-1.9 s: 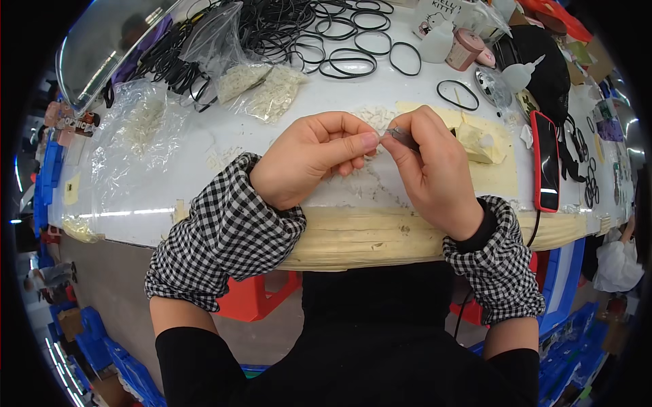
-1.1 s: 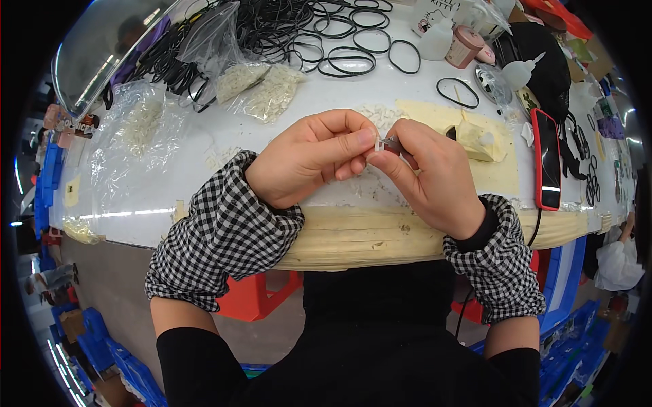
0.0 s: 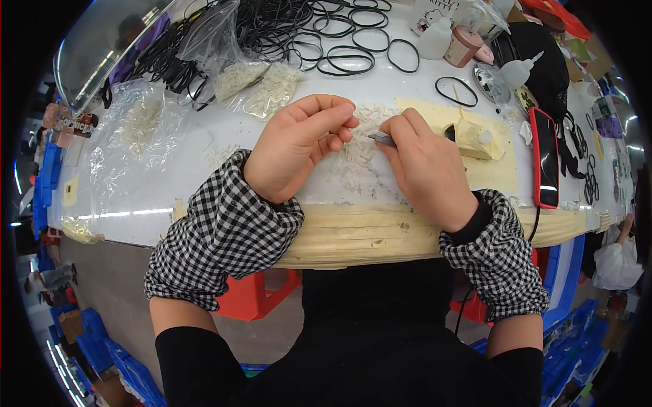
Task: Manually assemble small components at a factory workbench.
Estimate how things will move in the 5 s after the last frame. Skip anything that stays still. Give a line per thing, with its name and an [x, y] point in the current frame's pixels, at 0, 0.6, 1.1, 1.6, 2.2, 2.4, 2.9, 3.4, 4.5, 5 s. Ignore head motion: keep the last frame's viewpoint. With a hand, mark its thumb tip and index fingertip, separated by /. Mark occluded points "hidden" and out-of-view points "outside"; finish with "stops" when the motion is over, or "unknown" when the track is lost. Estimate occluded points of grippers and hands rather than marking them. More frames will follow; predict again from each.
small metal craft knife: [384, 138] [405, 132] [421, 140] [398, 138] [394, 145] [394, 146] [385, 151] [407, 135] [399, 132] [397, 144]
small white plastic piece: hidden hidden [385, 132] [378, 137] [379, 146] [378, 144] hidden hidden hidden hidden
left hand: [344, 106]/[353, 110] [373, 143]/[383, 150] [365, 125]/[377, 134] [364, 127]/[374, 136] [366, 134]/[374, 141] [366, 131]/[372, 141] [328, 96]/[337, 110] [367, 131]/[376, 139] [367, 121]/[376, 140] [373, 133]/[374, 148]
right hand: [386, 148]/[393, 136] [387, 137]/[392, 127] [385, 141]/[386, 124] [375, 151]/[399, 142] [373, 158]/[400, 152] [374, 157]/[399, 153] [382, 162]/[388, 147] [389, 138]/[397, 129] [376, 147]/[400, 136] [374, 158]/[405, 151]

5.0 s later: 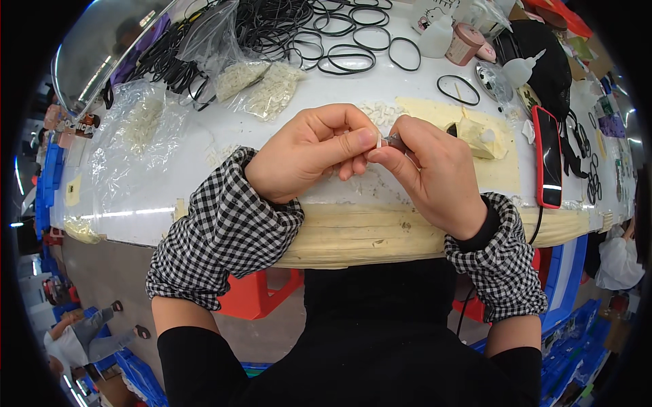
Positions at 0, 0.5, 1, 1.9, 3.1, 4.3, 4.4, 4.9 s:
small metal craft knife: [395, 143] [398, 137] [374, 152] [407, 136] [391, 145] [367, 158] [366, 157] [401, 127]
small white plastic piece: hidden hidden hidden [374, 127] [375, 145] hidden hidden hidden
left hand: [370, 132]/[372, 147] [366, 123]/[369, 141] [331, 97]/[343, 109] [359, 123]/[370, 124] [362, 135]/[370, 147] [320, 92]/[333, 100] [330, 97]/[342, 104] [360, 117]/[371, 128]
right hand: [371, 157]/[403, 150] [375, 155]/[403, 146] [374, 162]/[379, 150] [387, 139]/[390, 128] [367, 162]/[396, 152] [367, 168]/[376, 156] [367, 163]/[375, 150] [374, 144]/[391, 134]

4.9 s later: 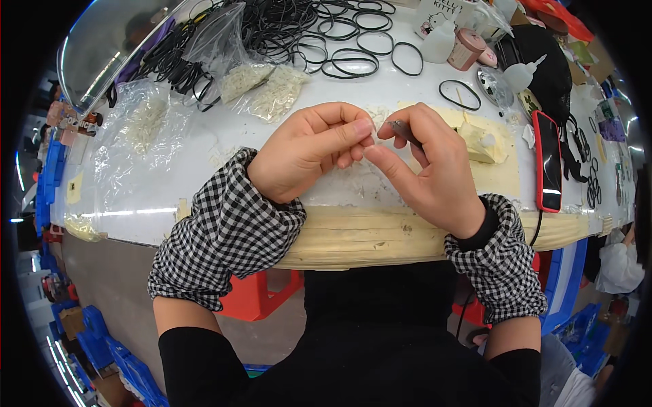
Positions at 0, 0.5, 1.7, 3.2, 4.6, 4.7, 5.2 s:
small metal craft knife: [403, 131] [392, 149] [393, 137] [408, 147] [390, 151] stops
small white plastic piece: [374, 135] [376, 149] hidden hidden hidden hidden hidden
left hand: [364, 122]/[374, 132] [365, 136]/[373, 149] [351, 114]/[360, 121] [363, 126]/[370, 131] [368, 136]/[379, 149] [368, 136]/[379, 148] [328, 96]/[339, 99]
right hand: [378, 148]/[394, 138] [373, 164]/[399, 156] [386, 149]/[399, 141] [392, 149]/[395, 135] [371, 168]/[399, 161] [371, 167]/[398, 161] [381, 157]/[392, 146]

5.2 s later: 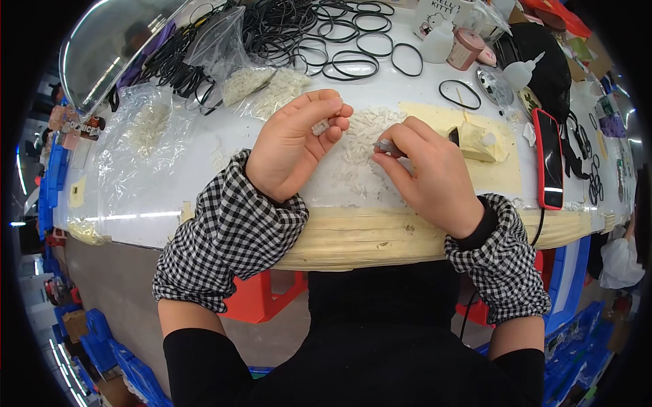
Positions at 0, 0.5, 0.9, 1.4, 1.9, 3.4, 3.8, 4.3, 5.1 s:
small metal craft knife: [390, 148] [404, 132] [401, 138] [416, 142] [395, 147] [367, 180] [357, 186] [354, 183] [402, 138]
left hand: [328, 98]/[339, 101] [364, 127]/[373, 132] [374, 149]/[381, 156] [368, 130]/[378, 142] [366, 138]/[379, 147] [327, 99]/[337, 106] [329, 97]/[335, 101] [327, 96]/[335, 100] [363, 124]/[375, 139]
right hand: [381, 157]/[392, 147] [392, 140]/[402, 131] [388, 143]/[398, 134] [385, 145]/[382, 127] [375, 161]/[399, 150] [374, 181]/[373, 173] [359, 192]/[367, 181] [371, 183]/[370, 173] [376, 142]/[392, 132]

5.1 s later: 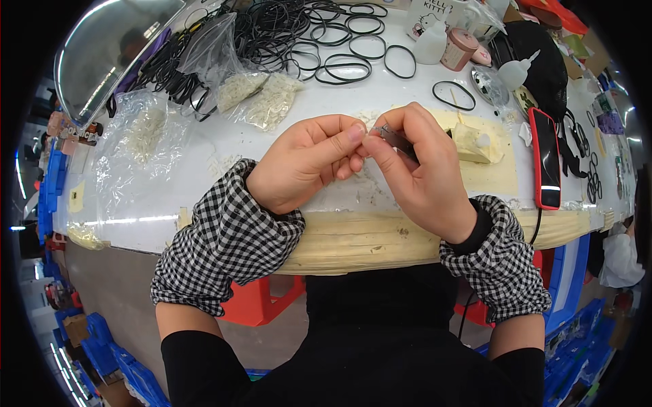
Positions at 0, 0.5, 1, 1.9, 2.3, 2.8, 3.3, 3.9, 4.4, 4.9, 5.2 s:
small metal craft knife: [395, 141] [382, 149] [382, 150] [383, 157] [406, 159] [402, 160] [402, 167] [384, 154] [382, 158] [386, 157] [363, 177]
small white plastic piece: [366, 134] [366, 142] [365, 149] hidden hidden hidden hidden hidden hidden hidden hidden
small white plastic piece: hidden hidden hidden hidden hidden [371, 142] [372, 142] [370, 153] [371, 155] [344, 128] hidden
right hand: [369, 146]/[385, 136] [360, 166]/[388, 155] [360, 166]/[388, 159] [381, 166]/[389, 151] [388, 158]/[387, 139] [385, 151]/[378, 131] [385, 162]/[374, 123] [366, 169]/[390, 160] [367, 173]/[390, 166] [369, 177]/[387, 165] [369, 184]/[376, 174]

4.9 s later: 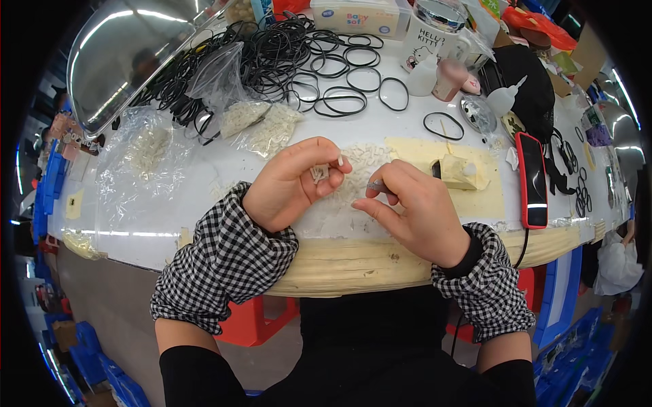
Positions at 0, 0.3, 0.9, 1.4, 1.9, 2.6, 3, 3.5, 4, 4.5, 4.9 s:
small metal craft knife: [379, 187] [357, 206] [393, 192] [394, 201] [379, 179] [377, 187] [378, 188] [378, 190] [388, 183] [399, 176] [364, 193]
handful of small white plastic pieces: [319, 172] [315, 165] hidden hidden [334, 193] [338, 204] [341, 205] [340, 207] [340, 207] [320, 174] [316, 168]
small white plastic piece: hidden hidden hidden [366, 175] [358, 179] [363, 188] [364, 190] [365, 191] [365, 193] [338, 154] hidden
left hand: [333, 150]/[335, 161] [320, 143]/[331, 143] [352, 170]/[367, 180] [353, 166]/[363, 177] [352, 161]/[358, 181] [355, 170]/[367, 191] [356, 170]/[362, 189] [356, 174]/[360, 187] [357, 175]/[362, 188] [329, 140]/[339, 147] [320, 140]/[333, 143]
right hand: [363, 207]/[380, 195] [362, 213]/[369, 203] [383, 189]/[377, 174] [379, 184]/[381, 175] [355, 194]/[380, 180] [358, 200]/[382, 191] stops

